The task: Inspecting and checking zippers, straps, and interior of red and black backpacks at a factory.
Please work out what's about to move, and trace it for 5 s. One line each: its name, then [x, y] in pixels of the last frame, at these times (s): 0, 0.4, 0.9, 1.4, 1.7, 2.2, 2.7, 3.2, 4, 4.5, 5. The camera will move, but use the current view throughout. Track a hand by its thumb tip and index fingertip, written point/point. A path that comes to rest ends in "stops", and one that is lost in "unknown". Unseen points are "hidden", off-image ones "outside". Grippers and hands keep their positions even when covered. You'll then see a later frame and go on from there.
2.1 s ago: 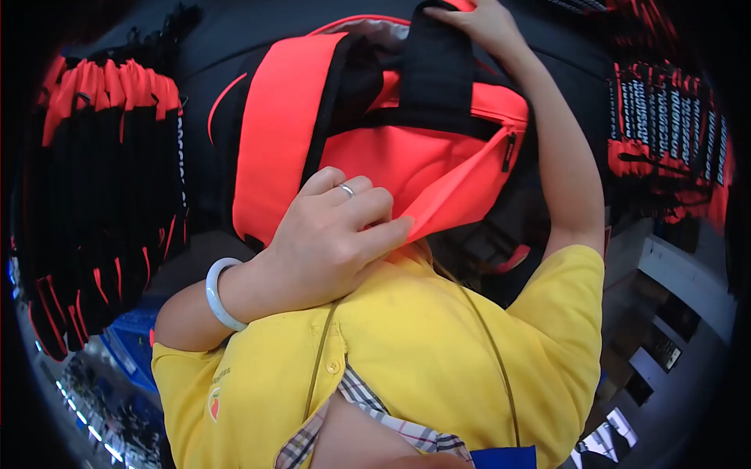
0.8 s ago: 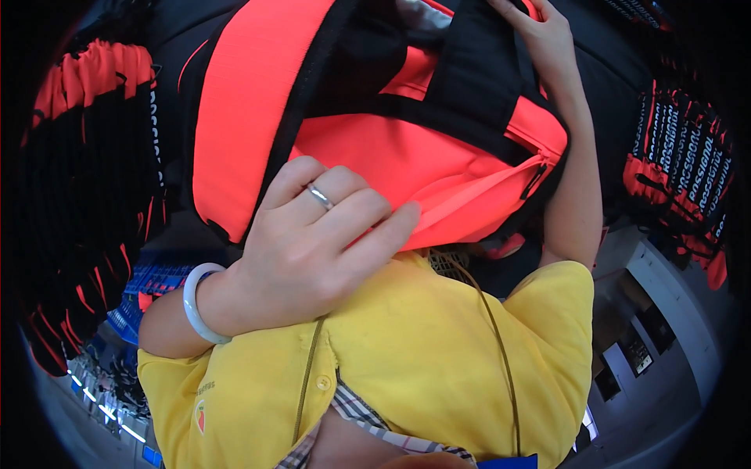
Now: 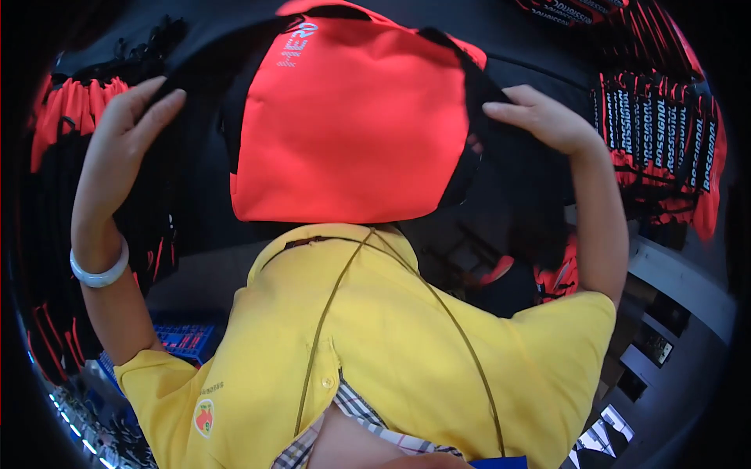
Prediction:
red and black Rossignol backpack: [352, 123] [356, 149] [356, 163] [348, 165] [346, 162] [341, 163] [348, 148] [327, 92] [325, 104] [313, 133] [310, 138]
left hand: [169, 96]/[175, 85] [256, 128]/[287, 135] [287, 143]/[317, 150] [283, 153]/[313, 157] [288, 156]/[319, 159] [287, 156]/[317, 155] [242, 193]/[239, 182] [272, 148]/[265, 144] [223, 259]/[207, 248] [265, 226]/[287, 202] [288, 222]/[313, 210]
right hand: [491, 109]/[491, 111] [461, 122]/[437, 116] [450, 133]/[422, 126] [452, 142]/[420, 132] [445, 152]/[411, 140] [412, 184]/[395, 165] [418, 243]/[419, 236] [407, 167]/[412, 152] [432, 241]/[431, 233] [381, 225]/[362, 224] [363, 223]/[359, 239]

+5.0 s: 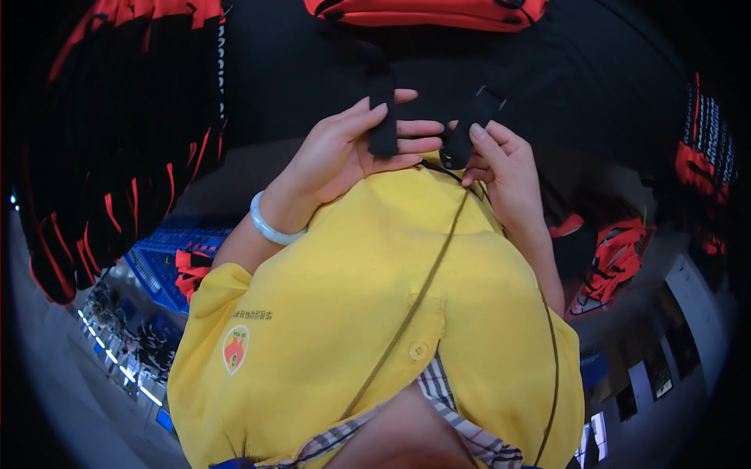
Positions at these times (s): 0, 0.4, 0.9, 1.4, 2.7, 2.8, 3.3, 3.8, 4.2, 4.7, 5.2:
red and black Rossignol backpack: [425, 12] [425, 6] [423, 4] [424, 6] outside outside [431, 19] [429, 27] [445, 54] [440, 57] [439, 45]
left hand: [382, 102]/[413, 96] [387, 109]/[414, 96] [416, 138]/[420, 114] [407, 153]/[425, 123] [390, 152]/[410, 138] [358, 155]/[379, 134] [278, 128]/[279, 119] [315, 49]/[314, 52] [295, 94]/[305, 92] [312, 111]/[322, 112] [326, 116]/[334, 122]
right hand: [475, 125]/[465, 142] [463, 126]/[457, 142] [446, 140]/[453, 151] [492, 167]/[485, 164] [488, 63]/[458, 61] [482, 67]/[460, 70] [562, 85]/[547, 94] [514, 69]/[501, 71] [532, 124]/[517, 120] [557, 140]/[538, 135] [554, 145]/[539, 145]

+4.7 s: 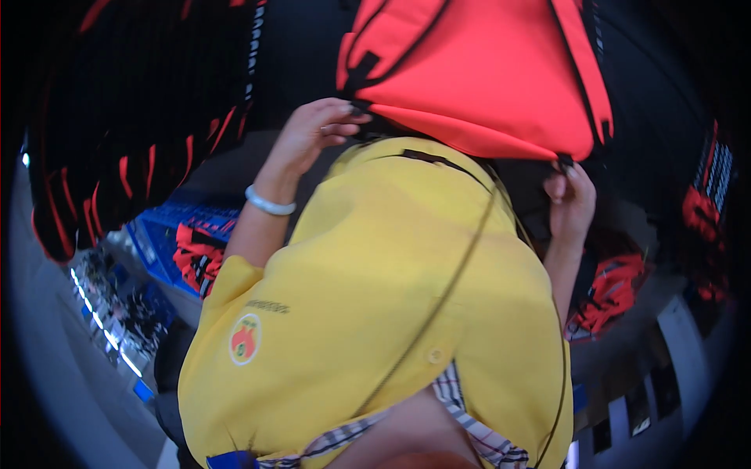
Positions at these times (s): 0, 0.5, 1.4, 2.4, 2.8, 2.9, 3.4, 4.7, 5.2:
red and black Rossignol backpack: [475, 73] [475, 61] [520, 42] [626, 13] [503, 26] [508, 37] [616, 90] [681, 135] [681, 135]
left hand: [343, 105]/[351, 108] [356, 113]/[363, 120] [414, 58]/[471, 70] [481, 125]/[490, 101] [330, 91]/[334, 89] [335, 78]/[333, 74] [534, 110]/[516, 66] [35, 224]/[36, 215] [513, 178]/[709, 170]
right hand: [573, 168]/[556, 161] [569, 172]/[555, 171] [597, 150]/[576, 129] unknown

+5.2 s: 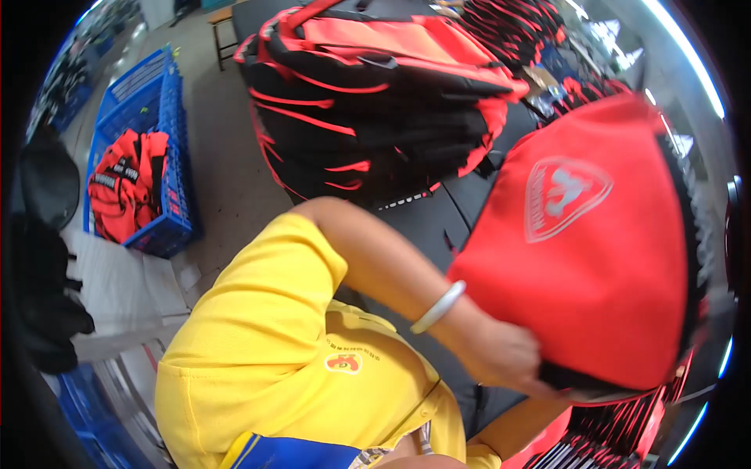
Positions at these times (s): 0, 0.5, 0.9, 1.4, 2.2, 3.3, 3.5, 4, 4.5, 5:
red and black Rossignol backpack: [587, 246] [481, 304] [477, 308] [480, 316] [477, 322] [477, 312] [484, 329] [495, 341] stops
left hand: [505, 382]/[552, 386] [431, 330]/[452, 334] [421, 314]/[417, 308] [448, 271]/[465, 286] [452, 310]/[445, 334] [450, 319]/[450, 312] [425, 375]/[435, 363] [458, 359]/[467, 340] [450, 365]/[466, 351] [456, 356]/[466, 342]
right hand: [599, 378]/[599, 343] [469, 386]/[461, 379] [459, 365]/[432, 360] [483, 389]/[482, 374] [467, 392]/[458, 384] [470, 323]/[483, 313] [461, 337]/[479, 331] [457, 359]/[471, 361] [460, 364]/[473, 364] [461, 353]/[472, 360]

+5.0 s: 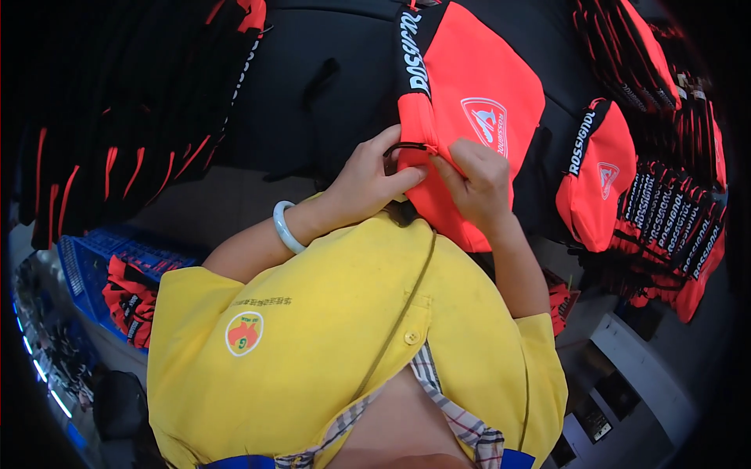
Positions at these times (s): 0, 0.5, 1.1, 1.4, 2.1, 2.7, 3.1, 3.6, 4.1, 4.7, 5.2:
red and black Rossignol backpack: [472, 117] [464, 123] [464, 124] [479, 125] [456, 122] [404, 94] [374, 84] [367, 101] [379, 116] [378, 132] [372, 134]
left hand: [425, 176]/[427, 145] [362, 165]/[339, 165] [409, 116]/[428, 126] [446, 121]/[464, 128] [325, 86]/[350, 92] [252, 93]/[272, 96] [238, 125]/[254, 131] [239, 154]/[251, 154] [234, 156]/[253, 152] [231, 162]/[249, 156] [233, 162]/[247, 157]
right hand: [432, 164]/[453, 163] [493, 142]/[510, 137] [431, 205]/[438, 192] [472, 196]/[438, 195] [488, 236]/[466, 201] [513, 187]/[492, 163] [501, 145]/[474, 132] [460, 150]/[463, 128] [490, 170]/[473, 153] [473, 194]/[455, 173] [465, 190]/[448, 169]

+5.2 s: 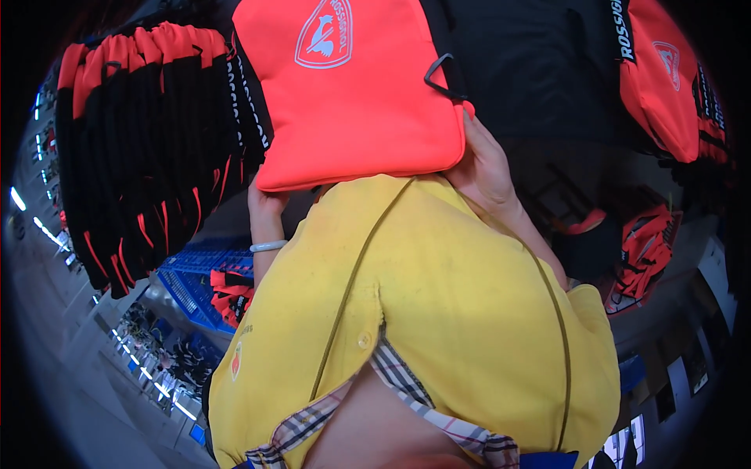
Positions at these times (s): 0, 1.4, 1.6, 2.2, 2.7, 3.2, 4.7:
red and black Rossignol backpack: [358, 91] [348, 84] [339, 86] [342, 41] outside outside outside
left hand: [260, 167]/[272, 157] [253, 160]/[266, 151] [217, 165]/[231, 151] [256, 172]/[238, 125] [176, 46]/[210, 34] [145, 74]/[153, 53] outside
right hand: [468, 114]/[438, 96] [480, 91]/[440, 78] [519, 76]/[479, 55] [637, 20]/outside outside [567, 145]/[554, 151] outside

